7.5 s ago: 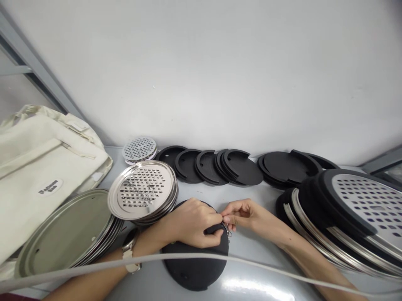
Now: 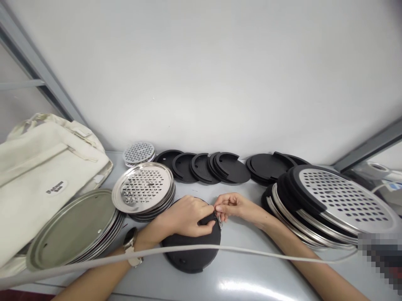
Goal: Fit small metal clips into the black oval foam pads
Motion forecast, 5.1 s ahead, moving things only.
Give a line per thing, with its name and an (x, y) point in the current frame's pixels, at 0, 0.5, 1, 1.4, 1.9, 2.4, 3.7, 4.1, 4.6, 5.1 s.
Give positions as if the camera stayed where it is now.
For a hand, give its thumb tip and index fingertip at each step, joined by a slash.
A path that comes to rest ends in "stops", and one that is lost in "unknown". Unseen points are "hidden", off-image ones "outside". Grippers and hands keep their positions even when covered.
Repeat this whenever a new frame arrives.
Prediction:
small metal clip: (219, 218) (219, 219) (218, 219) (218, 218) (218, 219) (217, 227) (218, 224) (218, 226) stops
left hand: (211, 222)/(205, 219) (211, 223)/(205, 219) (212, 223)/(206, 219) (212, 222)/(205, 219) (212, 223)/(204, 220) (211, 223)/(204, 227) (214, 222)/(215, 218) (215, 234)/(214, 220) (213, 233)/(216, 229) (213, 230)/(215, 228)
right hand: (217, 208)/(216, 213) (216, 209)/(217, 213) (217, 213)/(214, 207) (217, 210)/(216, 208) (216, 211)/(218, 212) (216, 221)/(215, 215) (219, 225)/(216, 218) (220, 228)/(216, 219) (220, 228)/(216, 213) (223, 232)/(217, 217)

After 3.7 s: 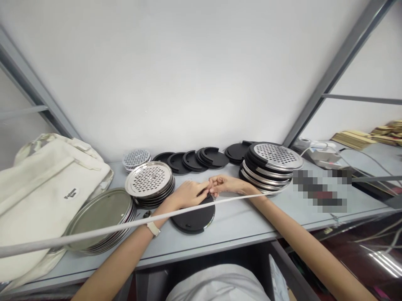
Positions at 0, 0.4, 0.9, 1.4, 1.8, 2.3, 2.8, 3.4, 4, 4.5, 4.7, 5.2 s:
left hand: (208, 191)/(209, 191) (210, 199)/(208, 192) (209, 199)/(211, 197) (208, 197)/(210, 197) (209, 198)/(211, 197) (209, 199)/(207, 196) (208, 199)/(201, 200) stops

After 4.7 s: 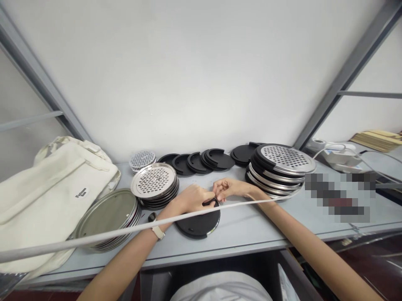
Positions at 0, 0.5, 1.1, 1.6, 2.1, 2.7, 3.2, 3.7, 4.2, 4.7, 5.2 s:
small metal clip: (217, 200) (217, 199) (217, 198) (217, 199) (217, 198) (216, 198) (217, 198) (219, 192) (218, 189) (219, 177) (215, 180)
left hand: (212, 204)/(206, 204) (213, 204)/(205, 203) (213, 203)/(206, 204) (214, 203)/(207, 204) (214, 204)/(206, 204) (214, 204)/(205, 205) (214, 204)/(205, 205) (214, 204)/(205, 205) (214, 204)/(205, 205) (214, 203)/(205, 205) (213, 190)/(209, 196)
right hand: (220, 201)/(215, 196) (219, 200)/(215, 196) (217, 195)/(214, 194) (217, 197)/(213, 194) (222, 205)/(214, 196) (221, 204)/(213, 195) (221, 196)/(215, 195) (222, 185)/(218, 189) (218, 190)/(216, 190) (219, 180)/(222, 180) (217, 181)/(217, 181)

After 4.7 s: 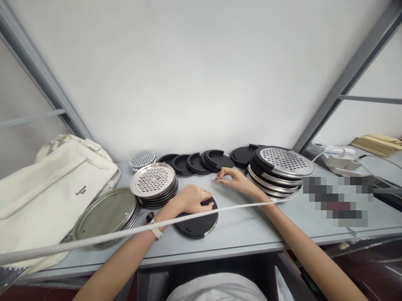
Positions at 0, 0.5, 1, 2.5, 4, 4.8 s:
small metal clip: (217, 178) (213, 180) (210, 186) (213, 196) (213, 196) (217, 194)
left hand: (213, 204)/(204, 206) (211, 191)/(207, 197) (213, 184)/(210, 191) (211, 205)/(202, 205) (212, 203)/(206, 204) (214, 200)/(210, 202)
right hand: (218, 181)/(221, 181) (215, 182)/(215, 182) (216, 191)/(212, 190) (213, 194)/(215, 196) (214, 196)/(214, 198) (218, 198)/(216, 195)

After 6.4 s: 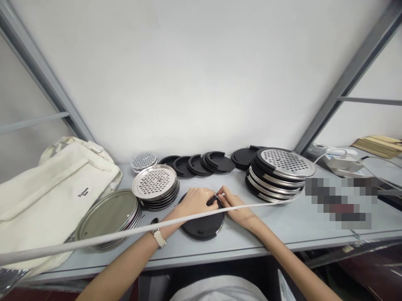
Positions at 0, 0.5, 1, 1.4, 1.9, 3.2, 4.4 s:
left hand: (216, 202)/(211, 202) (217, 201)/(218, 198) (216, 202)/(218, 199) (216, 202)/(220, 189) stops
right hand: (220, 195)/(220, 200) (220, 196)/(221, 200) (220, 198)/(218, 202) (220, 199)/(222, 206) (220, 199)/(221, 207) (219, 198)/(214, 202) (219, 201)/(224, 210)

